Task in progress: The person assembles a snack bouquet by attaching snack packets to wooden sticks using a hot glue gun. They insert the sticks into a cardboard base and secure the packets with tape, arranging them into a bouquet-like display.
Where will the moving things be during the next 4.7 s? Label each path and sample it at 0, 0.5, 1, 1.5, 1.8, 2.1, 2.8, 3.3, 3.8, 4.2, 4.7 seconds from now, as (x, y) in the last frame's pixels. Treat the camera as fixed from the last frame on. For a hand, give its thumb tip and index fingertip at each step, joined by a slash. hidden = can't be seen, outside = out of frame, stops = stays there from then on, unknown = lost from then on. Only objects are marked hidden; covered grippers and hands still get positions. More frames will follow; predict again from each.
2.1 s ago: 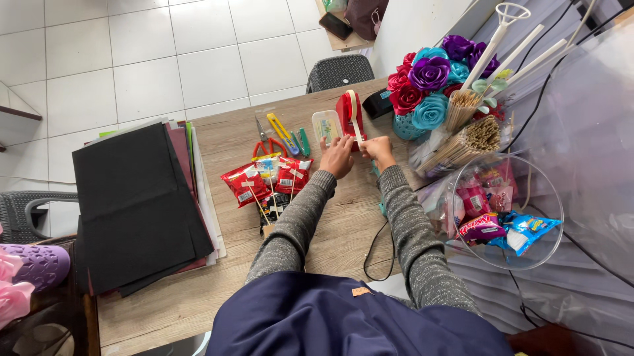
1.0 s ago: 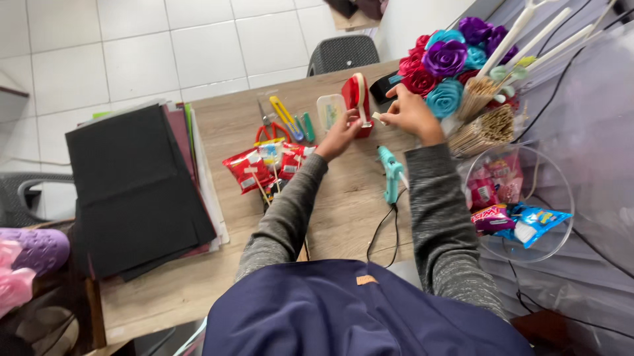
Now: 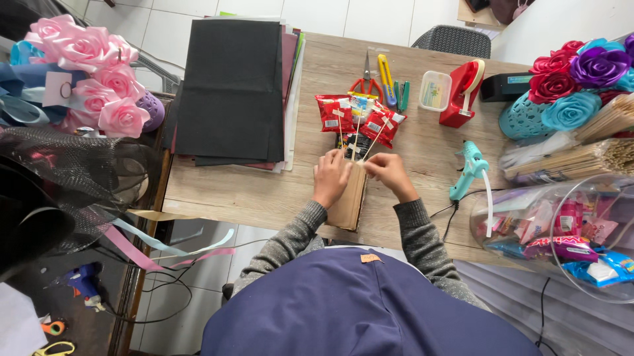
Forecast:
left hand: (352, 168)/(347, 153) (371, 176)/(356, 151) (370, 179)/(360, 150) (368, 178)/(361, 152) (369, 180)/(359, 151) (362, 140)/(362, 121) (367, 127)/(380, 124) (363, 127)/(378, 126) (373, 129)/(376, 122) stops
right hand: (361, 168)/(363, 167) (380, 119)/(390, 97) (361, 101)/(359, 70) (362, 104)/(359, 76) (373, 89)/(376, 67) (390, 119)/(394, 107) (377, 137)/(378, 137) (367, 129)/(368, 133) (366, 132)/(366, 135) (364, 132)/(366, 136) (361, 131)/(382, 135)

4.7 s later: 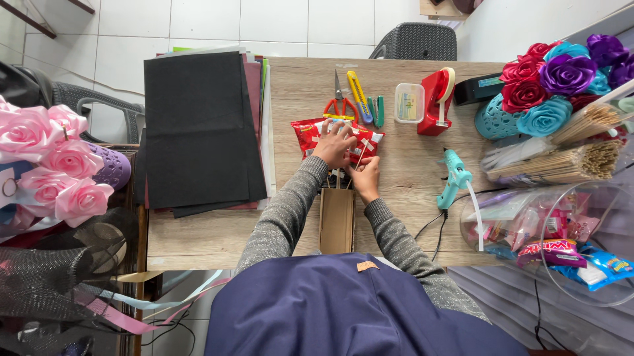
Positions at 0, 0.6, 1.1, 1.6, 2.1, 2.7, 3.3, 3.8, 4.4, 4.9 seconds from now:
short piece of masking tape: hidden hidden hidden (452, 115) (448, 127) (448, 118) (348, 151) (336, 162) (339, 159) (332, 167)
left hand: (351, 160)/(356, 149) (369, 144)/(377, 139) (438, 140)/(458, 116) (439, 140)/(456, 119) (442, 140)/(459, 125) (444, 135)/(457, 126) (353, 152)/(349, 151) (346, 191)/(332, 169) (339, 192)/(330, 168) (339, 192)/(326, 172)
right hand: (342, 163)/(364, 161) (382, 153)/(394, 155) (452, 114)/(450, 113) (450, 119)/(453, 122) (443, 134)/(445, 133) (451, 129)/(455, 127) (348, 164)/(345, 146) (332, 168)/(335, 164) (336, 168)/(337, 158) (329, 176)/(332, 161)

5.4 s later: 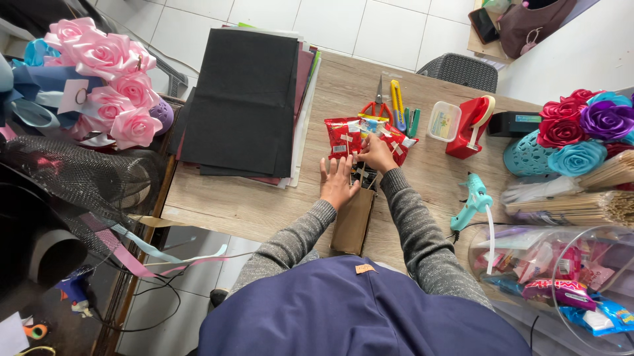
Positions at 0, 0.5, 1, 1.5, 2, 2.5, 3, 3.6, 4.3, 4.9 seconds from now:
snack bouquet with cardboard base: (362, 168) (361, 168) (361, 169) (361, 170) (382, 159) (378, 171) (379, 168) (376, 169) stops
left hand: (361, 184)/(353, 155) (360, 185)/(354, 155) (361, 187)/(358, 156) (370, 224)/(364, 197) (391, 222)/(377, 199) (361, 215)/(360, 198) (386, 222)/(383, 187) (365, 166)/(363, 154) (374, 164)/(367, 147) (370, 182)/(355, 169)
right hand: (352, 164)/(359, 151) (351, 164)/(363, 145) (375, 194)/(383, 196) (362, 213)/(374, 206) (363, 222)/(388, 202) (349, 228)/(365, 204) (379, 189)/(383, 163) (371, 192)/(373, 170) (387, 174)/(393, 154) (374, 167)/(373, 152)

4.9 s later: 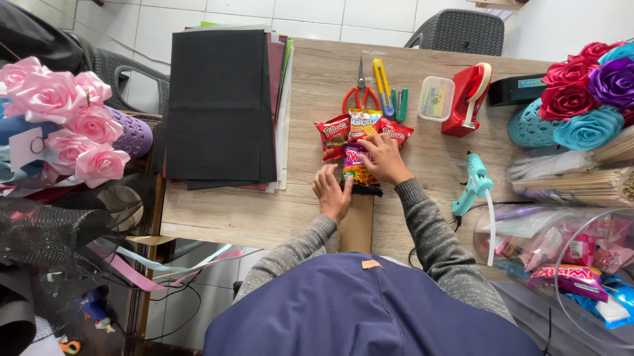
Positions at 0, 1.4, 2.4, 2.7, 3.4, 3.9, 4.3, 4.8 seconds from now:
left hand: (354, 180)/(338, 167) (356, 165)/(348, 171) (350, 160)/(345, 162) (341, 160)/(340, 167) (369, 177)/(346, 151) (354, 159)/(355, 141) (361, 151)/(353, 148) (359, 172)/(358, 146)
right hand: (358, 162)/(356, 146) (361, 186)/(376, 169) (366, 163)/(366, 170) (373, 165)/(372, 173) (365, 155)/(349, 147) (363, 145)/(358, 144) (360, 156)/(363, 152) (355, 171)/(358, 147)

